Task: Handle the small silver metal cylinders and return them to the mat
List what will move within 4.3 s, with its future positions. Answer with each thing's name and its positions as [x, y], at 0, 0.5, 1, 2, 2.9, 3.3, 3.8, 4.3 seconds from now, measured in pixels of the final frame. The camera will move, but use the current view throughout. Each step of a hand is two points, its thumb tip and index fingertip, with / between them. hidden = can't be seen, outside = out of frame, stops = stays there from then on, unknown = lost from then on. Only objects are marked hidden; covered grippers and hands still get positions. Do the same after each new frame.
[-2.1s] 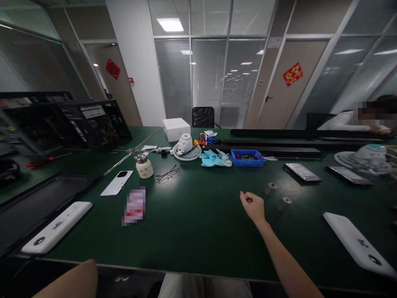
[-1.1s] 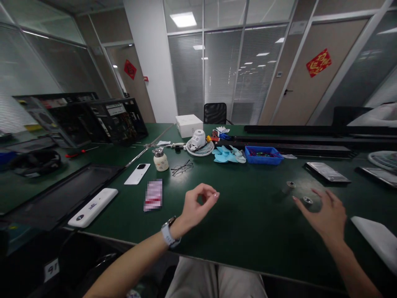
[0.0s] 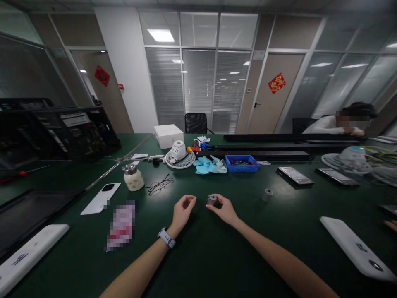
silver metal cylinder: [212, 200] [209, 205] [208, 204] [278, 207] stops
left hand: [195, 200]/[195, 199] [211, 200]/[210, 198] [199, 209]/[199, 205] [181, 192]/[186, 196] [184, 202]/[187, 211] [184, 201]/[185, 209] [188, 202]/[187, 208] [187, 205]/[186, 210]
right hand: [208, 207]/[208, 198] [205, 210]/[205, 201] [205, 210]/[205, 200] [239, 213]/[242, 200] [223, 204]/[221, 206] [241, 202]/[238, 201] [281, 202]/[278, 201] [278, 210]/[278, 198]

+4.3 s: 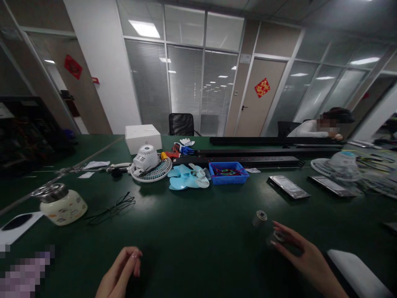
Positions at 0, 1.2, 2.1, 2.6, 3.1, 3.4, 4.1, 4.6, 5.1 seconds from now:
silver metal cylinder: [259, 219] [259, 219] [176, 236] [205, 223] [261, 209] [259, 214] stops
left hand: [137, 254]/[140, 256] [140, 253]/[142, 252] [165, 226]/[169, 222] [156, 229]/[160, 219] [148, 224]/[154, 223] [147, 224]/[152, 224] stops
right hand: [275, 245]/[274, 223] [253, 223]/[251, 214] [172, 243]/[172, 226] [202, 228]/[202, 214] [252, 211]/[253, 201] [178, 244]/[179, 226] [258, 201]/[256, 199] [260, 204]/[258, 203] [262, 204]/[261, 203]

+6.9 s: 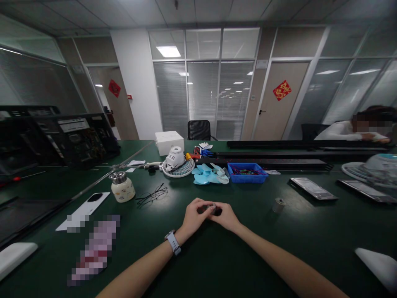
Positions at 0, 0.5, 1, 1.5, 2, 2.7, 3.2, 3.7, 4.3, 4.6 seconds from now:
silver metal cylinder: [211, 211] [210, 209] [247, 212] [288, 219] stops
silver metal cylinder: [279, 205] [279, 205] [279, 205] [279, 205] [279, 205] [279, 205] [279, 205] [279, 205] [208, 207] [208, 208]
left hand: [212, 208]/[213, 204] [196, 204]/[196, 204] [184, 201]/[187, 203] [175, 203]/[178, 210] [176, 202]/[176, 212] [179, 201]/[178, 213] [180, 202]/[179, 213] [180, 202]/[180, 214] [205, 208]/[207, 202] [210, 202]/[211, 203]
right hand: [207, 215]/[207, 212] [207, 217]/[207, 209] [242, 215]/[241, 207] [242, 220]/[242, 208] [203, 206]/[197, 204] [293, 211]/[301, 214] [293, 213]/[299, 216] [275, 201]/[281, 200] [206, 211]/[203, 202] [206, 214]/[204, 203]

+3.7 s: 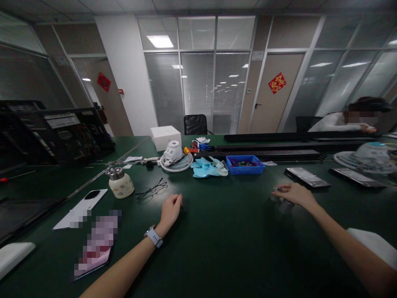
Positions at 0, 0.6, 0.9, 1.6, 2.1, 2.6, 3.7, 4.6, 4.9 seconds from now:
silver metal cylinder: [286, 206] [286, 206] [286, 206] [286, 206] [286, 206] [286, 206] [286, 206] [266, 204] [208, 202]
silver metal cylinder: [277, 194] [209, 198] [209, 199] [214, 198] [274, 190] stops
left hand: [181, 195]/[181, 206] [207, 199]/[208, 194] [211, 194]/[212, 194] [190, 196]/[192, 195] [186, 193]/[188, 194] [182, 192]/[186, 194] [171, 200]/[174, 206] [180, 204]/[182, 205] [209, 199]/[211, 193]
right hand: [273, 190]/[279, 189] [208, 202]/[204, 194] [207, 205]/[205, 195] [212, 204]/[210, 195] [273, 192]/[270, 183] [189, 204]/[190, 199] [278, 182]/[277, 182] [260, 207]/[259, 198] [206, 208]/[203, 200]

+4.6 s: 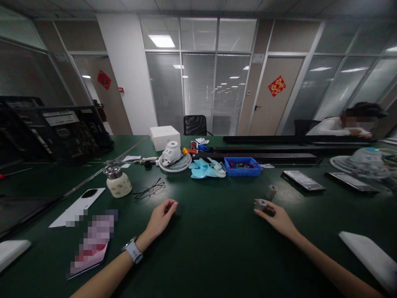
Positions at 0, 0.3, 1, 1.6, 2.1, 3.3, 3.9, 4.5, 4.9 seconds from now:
silver metal cylinder: [261, 205] [205, 202] [203, 200] [269, 201] [282, 200] stops
silver metal cylinder: [271, 193] [271, 193] [271, 193] [271, 193] [271, 193] [271, 193] [270, 192] [204, 195] [203, 194]
left hand: [177, 203]/[178, 205] [206, 199]/[207, 193] [193, 198]/[192, 199] [173, 199]/[174, 210] [170, 201]/[174, 205] [175, 199]/[175, 210] [176, 199]/[174, 212] [201, 194]/[203, 190] [201, 185]/[203, 187]
right hand: [256, 208]/[254, 199] [202, 208]/[200, 200] [200, 208]/[199, 197] [266, 204]/[265, 197] [226, 199]/[232, 189] [287, 193]/[285, 194] [266, 189]/[273, 188] [201, 199]/[199, 192] [200, 199]/[201, 193]

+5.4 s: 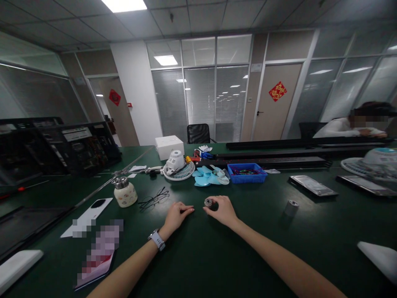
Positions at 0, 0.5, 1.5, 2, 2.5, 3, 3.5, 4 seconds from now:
silver metal cylinder: [291, 209] [291, 209] [291, 209] [291, 209] [290, 207] [211, 209] [206, 209] [207, 208]
silver metal cylinder: [208, 204] [278, 197] stops
left hand: [193, 209]/[194, 208] [184, 202]/[184, 211] [181, 208]/[182, 219] [181, 208]/[181, 219] [182, 209]/[182, 219] [197, 209]/[199, 202] [204, 198]/[205, 200] [193, 210]/[194, 207]
right hand: [206, 208]/[206, 202] [276, 198]/[276, 192] [280, 190]/[280, 190] [279, 191]/[279, 192] [290, 209]/[293, 207] [209, 218]/[207, 208] [204, 216]/[204, 210] [207, 216]/[206, 206]

